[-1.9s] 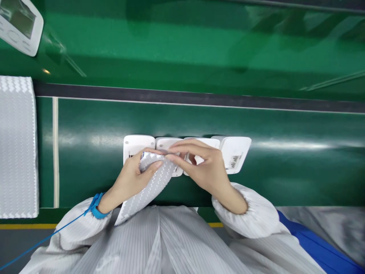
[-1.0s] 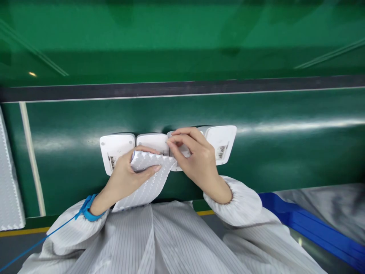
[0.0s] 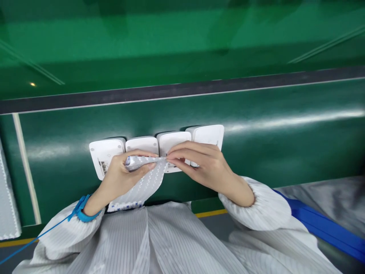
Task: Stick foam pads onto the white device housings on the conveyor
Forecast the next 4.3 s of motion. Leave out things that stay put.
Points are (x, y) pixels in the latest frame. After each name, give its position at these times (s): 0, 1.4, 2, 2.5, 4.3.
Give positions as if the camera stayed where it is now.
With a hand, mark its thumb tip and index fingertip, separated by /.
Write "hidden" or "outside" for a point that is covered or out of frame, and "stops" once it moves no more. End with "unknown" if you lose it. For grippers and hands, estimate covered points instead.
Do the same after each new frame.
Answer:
foam pad sheet: (140, 183) (170, 174) (170, 173) (179, 172) (134, 205)
left hand: (156, 164)/(157, 158) (180, 154)/(182, 149) (181, 153)/(182, 149) (190, 151)/(191, 148) (132, 191)/(138, 181)
right hand: (171, 160)/(167, 162) (197, 138)/(195, 139) (197, 138)/(197, 139) (204, 136)/(203, 138) (222, 132)/(228, 134)

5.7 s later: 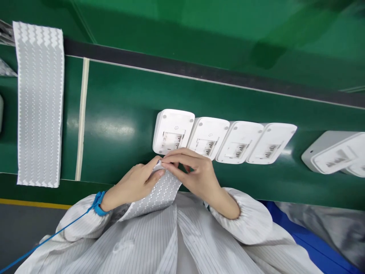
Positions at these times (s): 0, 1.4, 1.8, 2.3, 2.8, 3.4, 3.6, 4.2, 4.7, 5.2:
foam pad sheet: (155, 192) (160, 170) (176, 169) (179, 188) (178, 191) (184, 193) (183, 191) (180, 180) (194, 162) (198, 173)
white device housing: (173, 132) (175, 36) outside stops
white device housing: (208, 138) (208, 138) (208, 138) (208, 138) (208, 138) (208, 138) (208, 138) (210, 133) outside outside
left hand: (164, 172)/(166, 171) (161, 151)/(161, 126) (179, 148)/(176, 146) (184, 165)/(182, 162) (183, 168)/(179, 164) (191, 170)/(189, 166) (189, 168)/(188, 158) (195, 161)/(181, 136) (212, 153)/(206, 137) (216, 154)/(213, 147)
right hand: (165, 162)/(163, 162) (186, 54)/(182, 21) (202, 49)/(212, 22) (203, 156)/(201, 157) (198, 156)/(193, 157) (213, 165)/(210, 165) (218, 159)/(214, 158) (212, 141)/(230, 123) (292, 14)/outside (238, 146)/(236, 148)

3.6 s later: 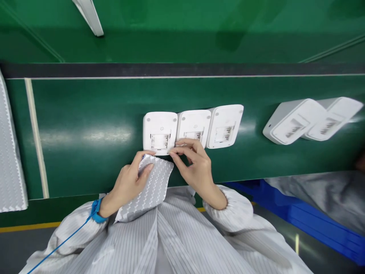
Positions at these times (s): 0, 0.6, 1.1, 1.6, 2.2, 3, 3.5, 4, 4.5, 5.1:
foam pad sheet: (148, 189) (141, 180) (148, 161) (154, 170) (162, 185) (160, 186) (165, 186) (168, 184) (170, 180) (172, 153)
white device housing: (160, 133) (157, 130) outside outside stops
white device housing: (193, 127) (193, 127) (193, 127) (193, 127) (193, 127) (193, 127) (193, 127) (193, 127) (194, 126) outside
left hand: (151, 166)/(152, 156) (151, 159)/(141, 136) (162, 149)/(159, 134) (170, 149)/(167, 142) (174, 162)/(175, 155) (172, 161)/(172, 155) (180, 162)/(180, 157) (180, 162)/(183, 153) (182, 159)/(175, 131) (192, 141)/(188, 129)
right hand: (174, 152)/(171, 152) (166, 137)/(173, 117) (203, 10)/outside (178, 139)/(177, 140) (190, 150)/(187, 150) (188, 150)/(182, 151) (189, 160)/(188, 159) (206, 150)/(203, 149) (202, 136)/(213, 126) (262, 5)/outside

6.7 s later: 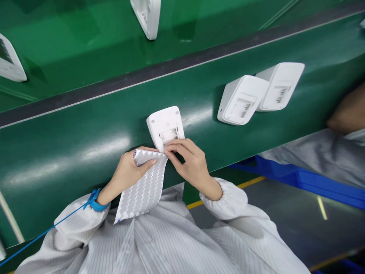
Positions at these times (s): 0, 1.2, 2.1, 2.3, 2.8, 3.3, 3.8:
foam pad sheet: (143, 185) (150, 188) (147, 185) (145, 177) (151, 173) (192, 161) (117, 188)
white device housing: (166, 128) (166, 128) (167, 129) (164, 86) outside stops
white device housing: (242, 100) (242, 100) (242, 100) (242, 100) (242, 100) (242, 100) (122, 136)
white device housing: (281, 87) (281, 87) (281, 87) (281, 87) (281, 87) (281, 87) (155, 127)
white device housing: hidden hidden (349, 49) (349, 49) (349, 49) (349, 49) (195, 117)
white device housing: hidden hidden hidden hidden (355, 45) (333, 48) (220, 104)
left hand: (156, 160)/(157, 153) (165, 162)/(165, 155) (161, 162)/(147, 129) (162, 154)/(151, 127) (165, 153)/(155, 126) (218, 147)/(196, 113) (128, 166)/(114, 136)
right hand: (169, 150)/(165, 152) (179, 156)/(179, 159) (177, 130)/(182, 110) (170, 88)/(161, 63) outside (310, 51)/(333, 44) (187, 119)/(222, 94)

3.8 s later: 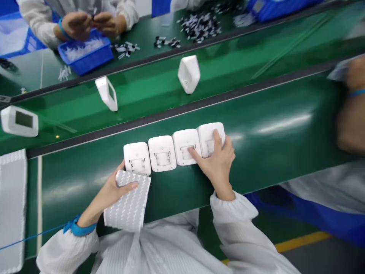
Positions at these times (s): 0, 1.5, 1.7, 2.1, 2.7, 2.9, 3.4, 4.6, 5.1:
foam pad sheet: (129, 202) (78, 215) (82, 214) (86, 212) (88, 212) (88, 213) (89, 214) (103, 210) (106, 208)
white device housing: (137, 158) (101, 179) stops
white device housing: (162, 153) (123, 168) stops
white device housing: (187, 146) (147, 162) stops
white device housing: (212, 138) (175, 156) stops
left hand: (139, 182)/(131, 159) (83, 202)/(84, 198) (87, 194)/(89, 191) (91, 192)/(93, 189) (93, 191)/(95, 187) (92, 192)/(94, 187) (97, 191)/(99, 187) (109, 185)/(114, 180) (111, 183)/(117, 177)
right hand: (189, 148)/(216, 130) (85, 192)/(85, 196) (89, 176)/(91, 178) (92, 173)/(92, 177) (91, 173)/(93, 176) (91, 172)/(94, 175) (99, 187)/(97, 187) (114, 174)/(114, 175) (115, 166)/(115, 169)

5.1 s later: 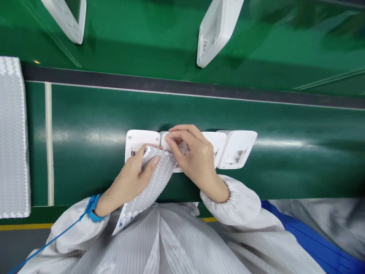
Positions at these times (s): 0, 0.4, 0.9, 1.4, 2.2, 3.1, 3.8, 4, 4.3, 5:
foam pad sheet: (148, 185) (163, 184) (175, 182) (185, 181) (188, 180) (206, 181) (213, 182) (209, 181) (211, 180) (216, 183)
left hand: (158, 157)/(161, 150) (176, 157)/(179, 154) (185, 155)/(187, 150) (196, 156)/(195, 152) (198, 156)/(195, 153) (213, 155)/(205, 162) (222, 155)/(213, 162) (221, 156)/(214, 159) (226, 155)/(225, 151) (232, 156)/(229, 150)
right hand: (170, 137)/(167, 141) (182, 154)/(182, 155) (196, 139)/(192, 140) (201, 153)/(203, 153) (208, 140)/(212, 140) (233, 137)/(229, 139) (247, 146)/(246, 149) (247, 136)/(244, 138) (243, 135)/(239, 138) (261, 142)/(259, 144)

